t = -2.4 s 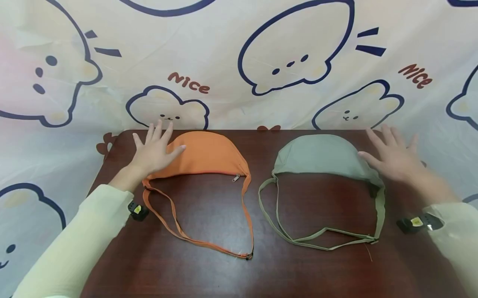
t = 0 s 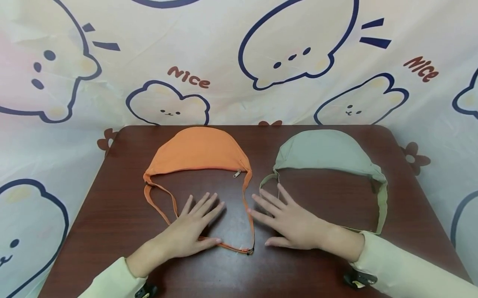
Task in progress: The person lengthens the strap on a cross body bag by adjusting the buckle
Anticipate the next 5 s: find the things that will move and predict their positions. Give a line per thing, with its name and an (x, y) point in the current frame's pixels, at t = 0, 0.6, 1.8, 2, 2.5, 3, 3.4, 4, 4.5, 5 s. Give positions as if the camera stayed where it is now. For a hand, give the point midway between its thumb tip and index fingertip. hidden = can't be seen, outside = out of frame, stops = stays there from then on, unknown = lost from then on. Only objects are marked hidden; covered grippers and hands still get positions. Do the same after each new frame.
left hand: (218, 222) (219, 232) (211, 220) (213, 221) (212, 216) (209, 205) (207, 201) (218, 199) (223, 197) (222, 195)
right hand: (252, 227) (248, 236) (245, 222) (243, 212) (237, 213) (235, 203) (234, 198) (234, 195) (233, 192) (233, 189)

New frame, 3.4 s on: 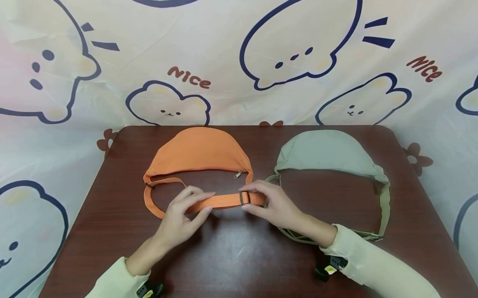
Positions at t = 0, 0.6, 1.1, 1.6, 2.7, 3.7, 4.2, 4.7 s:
left hand: (208, 203) (219, 201) (224, 199) (224, 196) (226, 197) (222, 198) stops
right hand: (236, 200) (236, 197) (234, 194) (234, 191) (230, 194) stops

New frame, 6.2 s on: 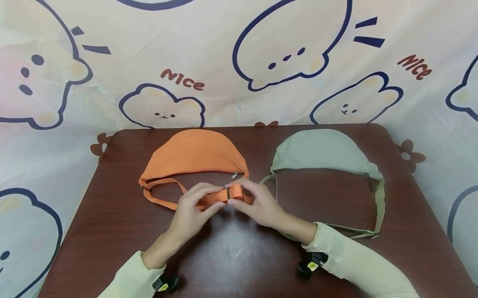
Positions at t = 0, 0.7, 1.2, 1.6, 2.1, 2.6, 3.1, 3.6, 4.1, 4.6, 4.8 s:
left hand: (219, 198) (214, 198) (214, 199) (209, 197) (208, 195) (203, 193) stops
right hand: (222, 195) (222, 194) (215, 196) (217, 192) (213, 192) (212, 189) (212, 190) (209, 190) (208, 192) (210, 191) (212, 186)

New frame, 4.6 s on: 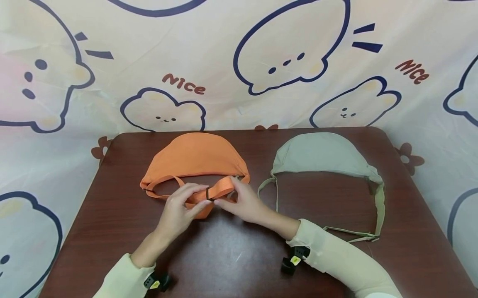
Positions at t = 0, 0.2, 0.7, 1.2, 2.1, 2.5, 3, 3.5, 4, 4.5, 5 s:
left hand: (204, 195) (205, 197) (205, 197) (205, 198) (194, 197) (191, 196) (186, 196) stops
right hand: (211, 194) (213, 189) (210, 194) (210, 197) (214, 194) (216, 194) (220, 193) (218, 193) (210, 174) (200, 191) (203, 196)

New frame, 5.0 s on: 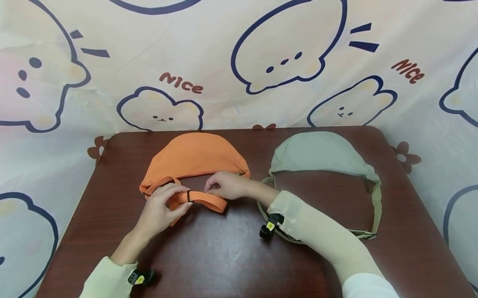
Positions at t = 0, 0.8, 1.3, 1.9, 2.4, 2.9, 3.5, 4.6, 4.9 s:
left hand: (185, 198) (181, 198) (177, 199) (172, 200) (168, 200) (167, 199) (169, 196) (175, 197) (178, 194)
right hand: (201, 195) (215, 190) (233, 181) (249, 169) (255, 164) (254, 164) (233, 197) (221, 208) (205, 192)

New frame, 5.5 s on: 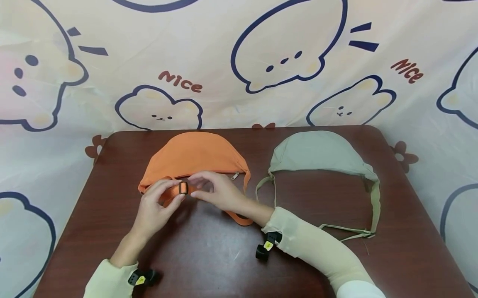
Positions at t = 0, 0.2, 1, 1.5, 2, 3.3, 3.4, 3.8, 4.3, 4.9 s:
left hand: (177, 190) (176, 190) (177, 189) (171, 190) (166, 192) (167, 190) (166, 191) (160, 195) stops
right hand: (185, 187) (183, 188) (179, 189) (180, 189) (179, 189) (171, 188) (170, 188) (173, 186) (170, 186) (166, 189)

